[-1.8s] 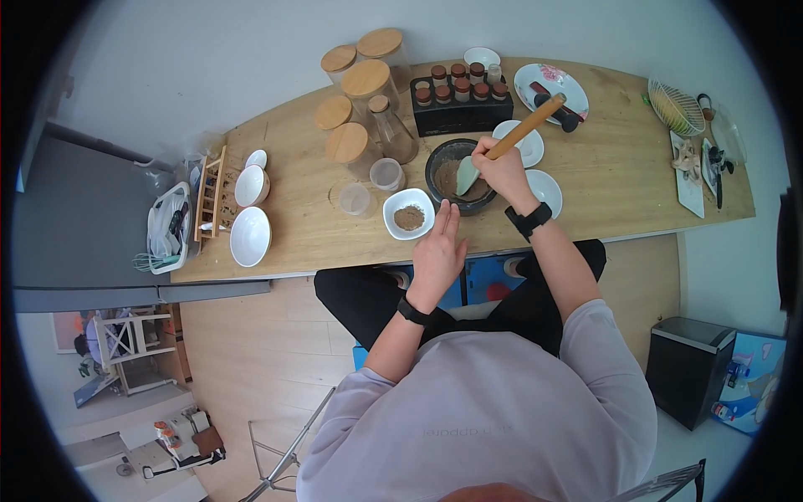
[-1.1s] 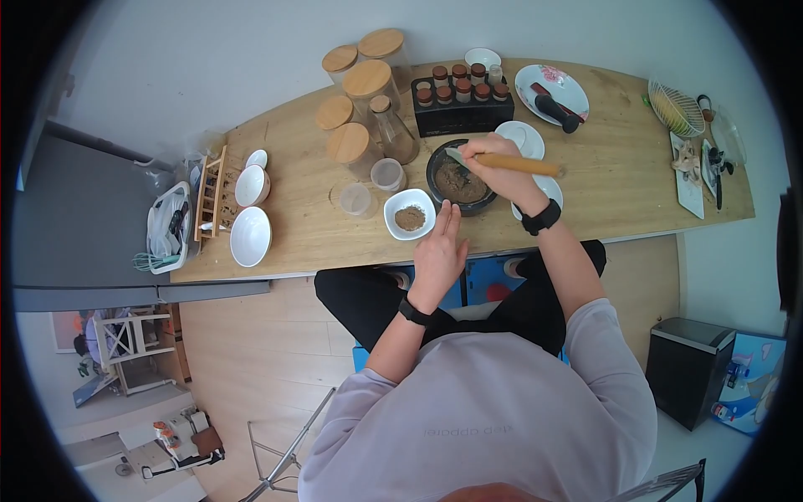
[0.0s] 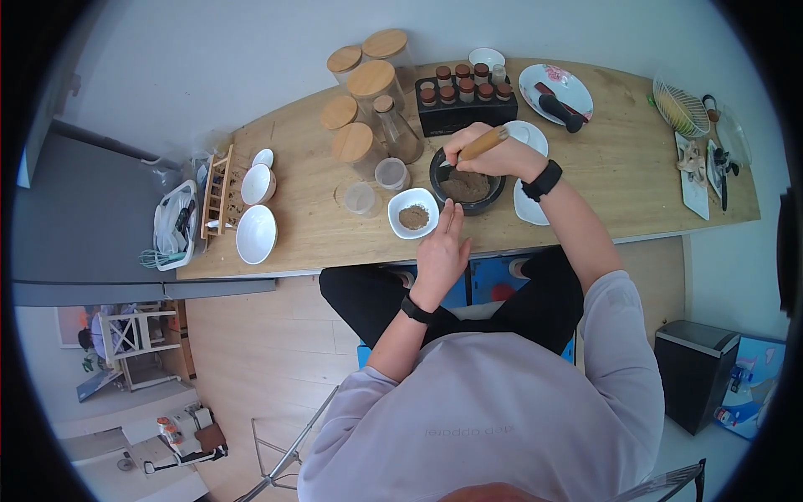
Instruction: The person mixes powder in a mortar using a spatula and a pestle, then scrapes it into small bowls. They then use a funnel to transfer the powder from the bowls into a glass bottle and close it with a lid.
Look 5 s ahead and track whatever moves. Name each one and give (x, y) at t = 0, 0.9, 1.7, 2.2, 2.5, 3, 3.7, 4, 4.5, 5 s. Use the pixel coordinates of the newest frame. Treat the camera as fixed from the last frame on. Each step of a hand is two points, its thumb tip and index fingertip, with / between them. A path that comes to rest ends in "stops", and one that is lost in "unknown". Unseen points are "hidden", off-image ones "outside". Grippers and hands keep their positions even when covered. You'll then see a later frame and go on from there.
green spatula with wooden handle: (473, 149) (494, 146) (499, 134) (496, 139) (508, 142) (500, 142) (506, 143) (515, 142) (506, 141) (498, 152)
right hand: (460, 171)/(460, 164) (476, 158)/(485, 151) (465, 138)/(485, 158) (465, 144)/(479, 156) (472, 148)/(484, 158) (467, 151)/(479, 158) (472, 157)/(484, 162) (487, 155)/(495, 156) (473, 154)/(479, 153) (471, 156)/(475, 157)

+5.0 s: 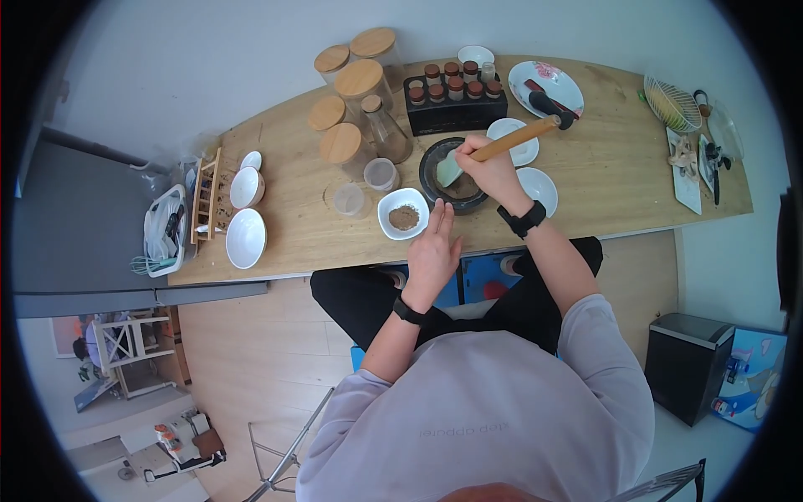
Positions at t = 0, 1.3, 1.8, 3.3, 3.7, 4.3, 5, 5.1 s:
green spatula with wooden handle: (488, 151) (488, 147) (464, 149) (616, 105) (601, 104) (569, 109) stops
black stone pestle: (551, 107) (551, 107) (551, 107) (551, 107) (551, 107) (550, 107) (545, 81) (531, 79)
right hand: (461, 155)/(465, 156) (476, 157)/(485, 161) (467, 153)/(477, 159) (597, 105)/(596, 107) (612, 127)/(609, 126) (555, 115)/(568, 114) (553, 78)/(559, 78) (538, 73)/(546, 72)

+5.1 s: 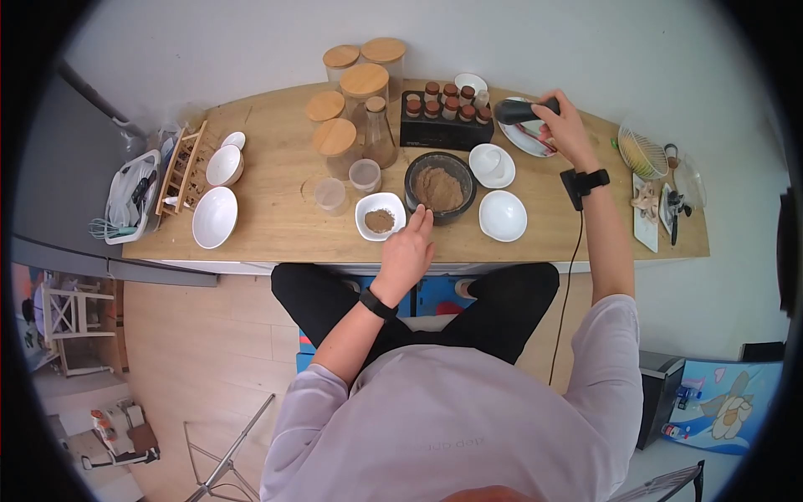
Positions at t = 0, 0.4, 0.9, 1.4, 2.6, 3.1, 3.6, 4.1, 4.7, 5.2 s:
black stone pestle: (526, 110) (454, 161) (443, 180) (441, 169) (450, 180) (438, 180) (444, 169) (444, 176) (435, 176) (454, 170)
left hand: (429, 247)/(428, 212) (418, 210)/(404, 156) (425, 224)/(413, 158) (428, 218)/(414, 158) (428, 217)/(412, 163) (410, 226)/(408, 199) (410, 215)/(407, 196) (422, 212)/(415, 166) stops
right hand: (534, 107)/(540, 107) (451, 152)/(457, 145) (442, 172)/(446, 166) (437, 165)/(442, 159) (448, 173)/(451, 168) (438, 176)/(442, 168) (440, 167)/(444, 160) (444, 168)/(448, 161) (433, 172)/(436, 164) (448, 168)/(453, 160)

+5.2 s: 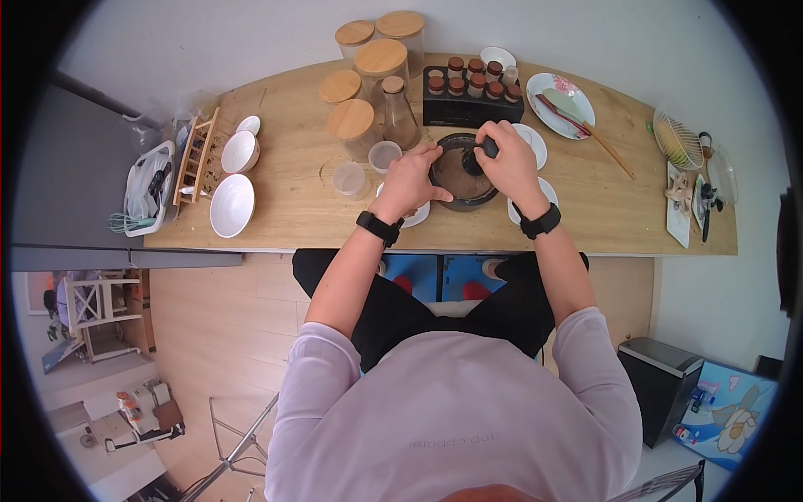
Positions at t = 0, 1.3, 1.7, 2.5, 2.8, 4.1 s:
black stone pestle: (481, 154) (473, 158) (476, 158) (462, 165) (465, 171) (470, 153)
left hand: (446, 200)/(438, 150) (447, 201)/(438, 149) (446, 200)/(439, 149) (447, 201)/(438, 140) (447, 201)/(434, 134) unknown
right hand: (474, 154)/(479, 145) (469, 154)/(474, 143) (470, 158)/(475, 145) (458, 166)/(461, 150) (464, 170)/(467, 155) (461, 154)/(468, 138)

